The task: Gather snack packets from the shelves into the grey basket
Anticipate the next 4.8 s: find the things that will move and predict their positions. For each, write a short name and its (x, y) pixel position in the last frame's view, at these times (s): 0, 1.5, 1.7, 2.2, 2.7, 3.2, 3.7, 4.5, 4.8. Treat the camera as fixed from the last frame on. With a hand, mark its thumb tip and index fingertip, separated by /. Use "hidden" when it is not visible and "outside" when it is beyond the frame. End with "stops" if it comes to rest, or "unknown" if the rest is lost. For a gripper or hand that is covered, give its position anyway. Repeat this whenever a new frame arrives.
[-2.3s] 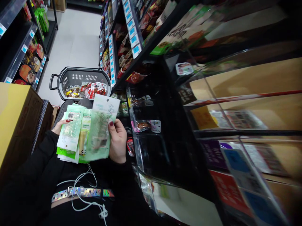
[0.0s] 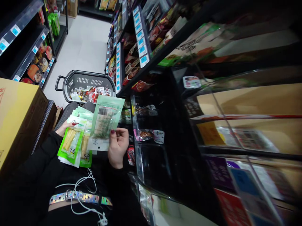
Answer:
green and white snack packet: (106, 123) (80, 92) (80, 92) (80, 92) (80, 92) (80, 92) (80, 92) hidden hidden
green bamboo shoot packet: (70, 144) (71, 143) (72, 142) (74, 142) (104, 123) (128, 135) (110, 136) (79, 94) (79, 94)
right hand: (112, 129)/(114, 131) (101, 91)/(102, 94) (91, 120)/(92, 126) (82, 135)/(83, 137) (114, 125)/(114, 128) (117, 123)/(111, 129) (122, 123)/(115, 126) (106, 88)/(105, 91) (80, 139)/(86, 141)

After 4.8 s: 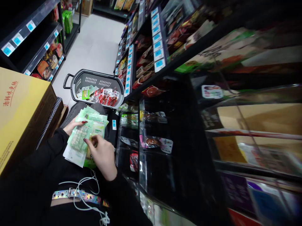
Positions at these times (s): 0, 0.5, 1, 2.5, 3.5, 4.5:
green bamboo shoot packet: (79, 142) (81, 140) (94, 139) (150, 144) (87, 91) (87, 91)
green and white snack packet: hidden hidden hidden (91, 137) (92, 138) (118, 129)
left hand: (86, 122)/(87, 115) (80, 116)/(86, 115) (83, 121)/(85, 114) (85, 125)/(84, 112) stops
right hand: (86, 138)/(91, 141) (90, 134)/(89, 138) (105, 130)/(105, 128) (145, 133)/(131, 131) (116, 92)/(115, 97) (126, 131)/(127, 134)

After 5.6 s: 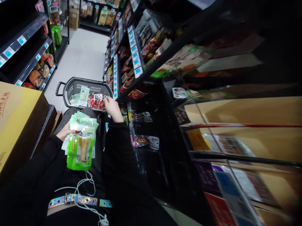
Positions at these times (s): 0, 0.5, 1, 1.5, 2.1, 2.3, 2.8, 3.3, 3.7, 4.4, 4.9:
green and white snack packet: (95, 111) (80, 99) (80, 99) (80, 99) hidden hidden hidden hidden hidden hidden hidden
green bamboo shoot packet: (84, 148) (85, 148) (129, 144) (131, 145) (85, 92) (78, 99) (78, 99) (78, 99) (78, 99) (78, 99) hidden
green bamboo shoot packet: hidden hidden (78, 148) (77, 149) (79, 149) (79, 149) (78, 149) (100, 134) (121, 146) (102, 142) (79, 98)

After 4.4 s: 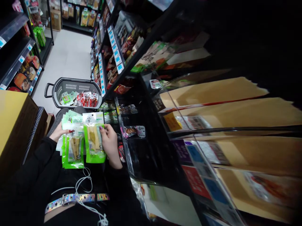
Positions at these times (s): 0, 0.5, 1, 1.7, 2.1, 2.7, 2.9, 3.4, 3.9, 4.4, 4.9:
green bamboo shoot packet: (95, 137) (69, 98) (69, 98) (69, 98) (69, 98) hidden hidden hidden hidden hidden hidden
green bamboo shoot packet: (75, 148) (74, 148) (75, 150) (99, 132) (82, 113) (68, 97) (68, 97) (68, 97) hidden hidden hidden
green bamboo shoot packet: hidden hidden hidden (70, 146) (70, 146) (72, 147) (72, 147) (70, 146) (77, 139) (96, 133) (97, 135)
right hand: (100, 124)/(99, 126) (86, 105)/(84, 107) (81, 140)/(88, 133) (103, 126)/(101, 126) unknown

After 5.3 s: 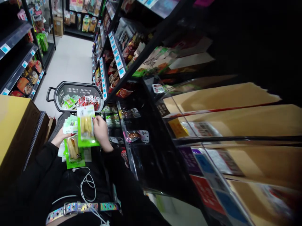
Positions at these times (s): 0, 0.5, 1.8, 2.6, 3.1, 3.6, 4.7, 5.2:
green bamboo shoot packet: (87, 126) (70, 102) (70, 102) hidden hidden hidden hidden hidden
green bamboo shoot packet: (74, 149) (74, 148) (100, 137) (68, 103) (68, 103) (68, 103) hidden hidden
green bamboo shoot packet: hidden hidden (81, 142) (81, 141) (81, 141) (102, 142) (123, 139) (97, 133)
green bamboo shoot packet: hidden hidden (70, 143) (70, 142) (70, 143) (78, 140) stops
right hand: (93, 116)/(91, 120) (83, 129)/(85, 131) (107, 128)/(103, 131) (89, 114)/(91, 118) (86, 140)/(90, 142) (104, 133)/(103, 134) (112, 132)/(109, 134) (99, 124)/(98, 128)

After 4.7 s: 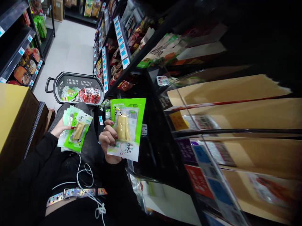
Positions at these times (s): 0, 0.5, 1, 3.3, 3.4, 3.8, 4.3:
green bamboo shoot packet: (126, 129) (98, 124) (66, 93) (66, 93) hidden hidden hidden
green bamboo shoot packet: (78, 131) (79, 132) (78, 132) (77, 89) (76, 90) (70, 94) (70, 94)
right hand: (114, 123)/(110, 126) (100, 116)/(99, 119) unknown

